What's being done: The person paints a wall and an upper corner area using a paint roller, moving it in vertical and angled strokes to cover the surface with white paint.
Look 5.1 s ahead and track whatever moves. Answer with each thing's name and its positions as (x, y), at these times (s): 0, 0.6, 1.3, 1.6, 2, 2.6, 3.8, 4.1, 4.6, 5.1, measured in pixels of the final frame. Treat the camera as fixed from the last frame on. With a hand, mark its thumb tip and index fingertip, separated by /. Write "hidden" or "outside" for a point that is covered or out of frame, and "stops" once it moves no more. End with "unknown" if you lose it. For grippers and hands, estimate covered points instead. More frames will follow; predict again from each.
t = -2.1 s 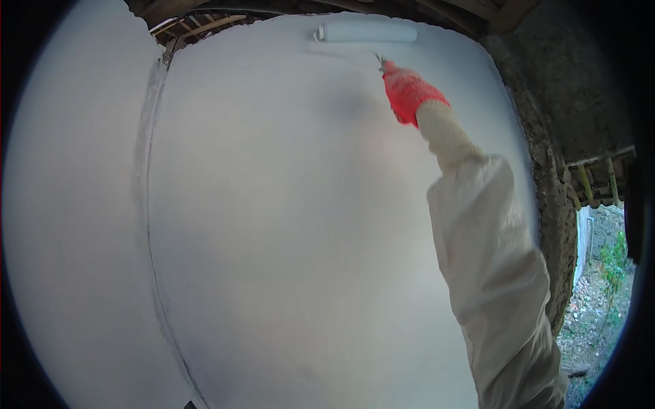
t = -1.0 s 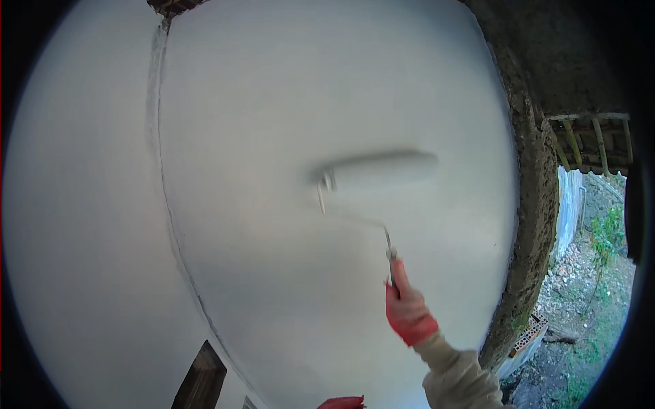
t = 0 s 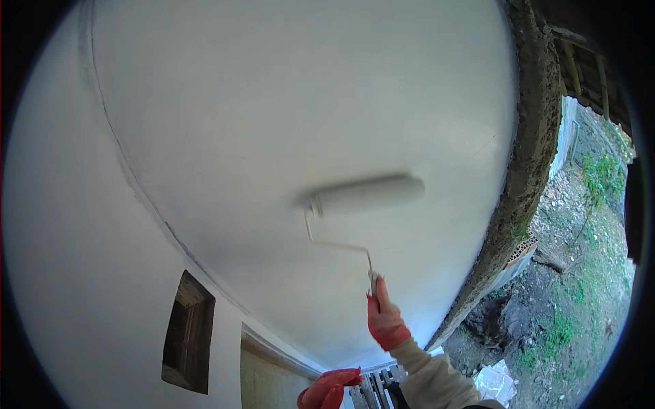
white paint roller: (369, 195) (371, 200) (373, 330) (374, 307) (367, 197) outside (352, 218) (310, 40) (351, 244) (360, 334)
left hand: (339, 384)/(353, 374) (315, 382)/(329, 371) (329, 377)/(338, 374) (323, 370)/(332, 365) (310, 348)/(324, 338) (269, 278)/(284, 264) (312, 352)/(326, 341) (298, 370)/(315, 356) (286, 380)/(300, 370) (319, 380)/(327, 379)
right hand: (371, 300)/(380, 279) (373, 297)/(383, 277) (375, 367)/(379, 362) (377, 368)/(375, 359) (376, 295)/(379, 275) outside (359, 311)/(366, 291) (317, 162)/(329, 135) (350, 321)/(356, 307) (360, 373)/(365, 371)

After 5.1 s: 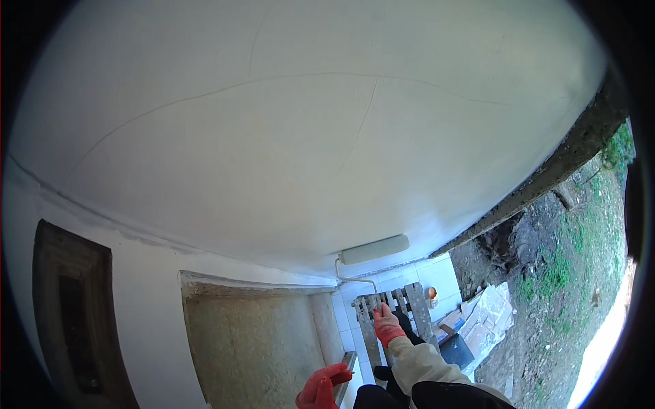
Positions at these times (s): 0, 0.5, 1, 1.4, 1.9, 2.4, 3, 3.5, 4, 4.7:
white paint roller: (374, 249) (378, 232) outside hidden hidden hidden hidden (358, 200) (364, 258) outside
left hand: (324, 378)/(338, 368) (332, 355)/(341, 345) (440, 226)/(422, 188) unknown
right hand: (375, 309)/(381, 305) (380, 316)/(388, 301) (386, 280)/(412, 207) unknown

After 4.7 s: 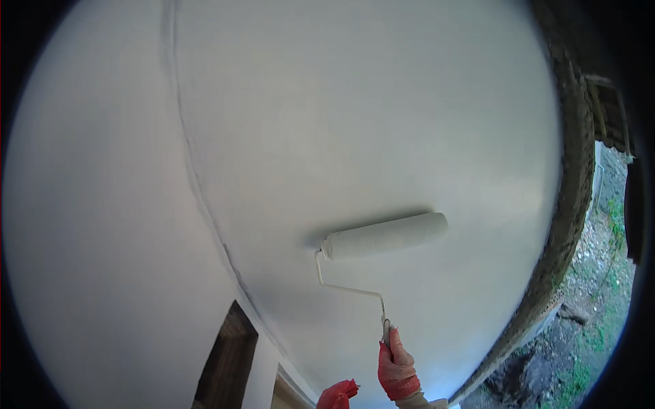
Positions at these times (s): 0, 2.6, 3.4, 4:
white paint roller: (386, 236) (361, 343) (368, 384) (339, 138)
left hand: (343, 396)/(346, 384) outside outside (305, 356)/(305, 342)
right hand: (382, 348)/(391, 328) outside/(364, 396) outside (339, 268)/(345, 243)

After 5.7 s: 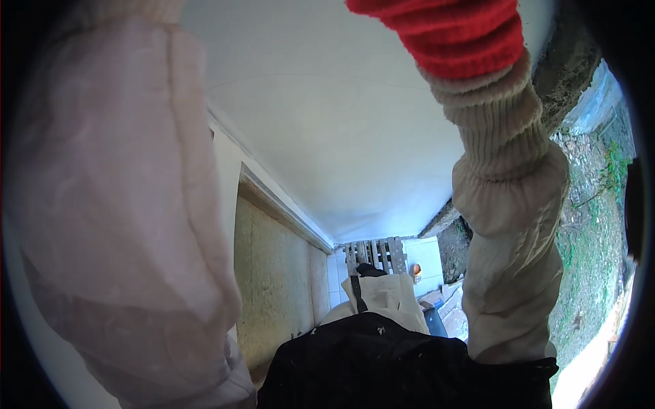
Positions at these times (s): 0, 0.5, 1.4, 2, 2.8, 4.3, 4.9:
white paint roller: hidden hidden (320, 73) outside hidden (350, 204) (247, 5)

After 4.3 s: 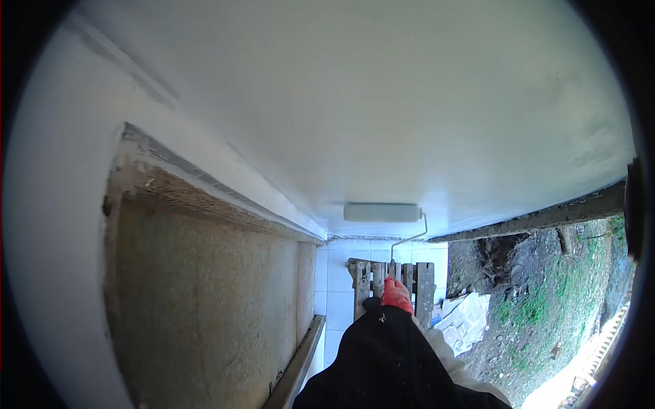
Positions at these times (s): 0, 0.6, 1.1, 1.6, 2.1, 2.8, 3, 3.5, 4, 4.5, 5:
white paint roller: (382, 213) hidden hidden hidden hidden hidden hidden (347, 214) (347, 209) hidden hidden
left hand: (334, 393)/(334, 384) outside unknown

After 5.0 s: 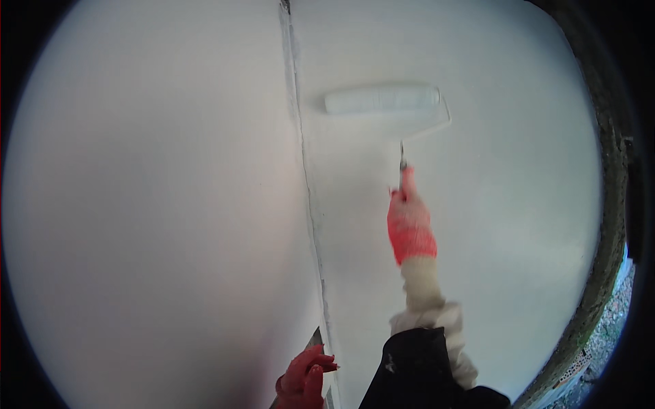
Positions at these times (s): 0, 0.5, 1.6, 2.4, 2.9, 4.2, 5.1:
white paint roller: (382, 99) outside (375, 275) (357, 221) (359, 187) (352, 227) (398, 99)
left hand: (315, 367)/(316, 349) (328, 356)/(335, 346) outside (373, 323)/(372, 304) (376, 239)/(375, 248) (366, 272)/(366, 281) (401, 170)/(377, 161)
right hand: (401, 193)/(408, 170) (370, 26)/(374, 18) (385, 368)/(395, 345) (357, 325)/(373, 304) (357, 289)/(350, 294) (346, 314)/(340, 312) (396, 215)/(386, 198)

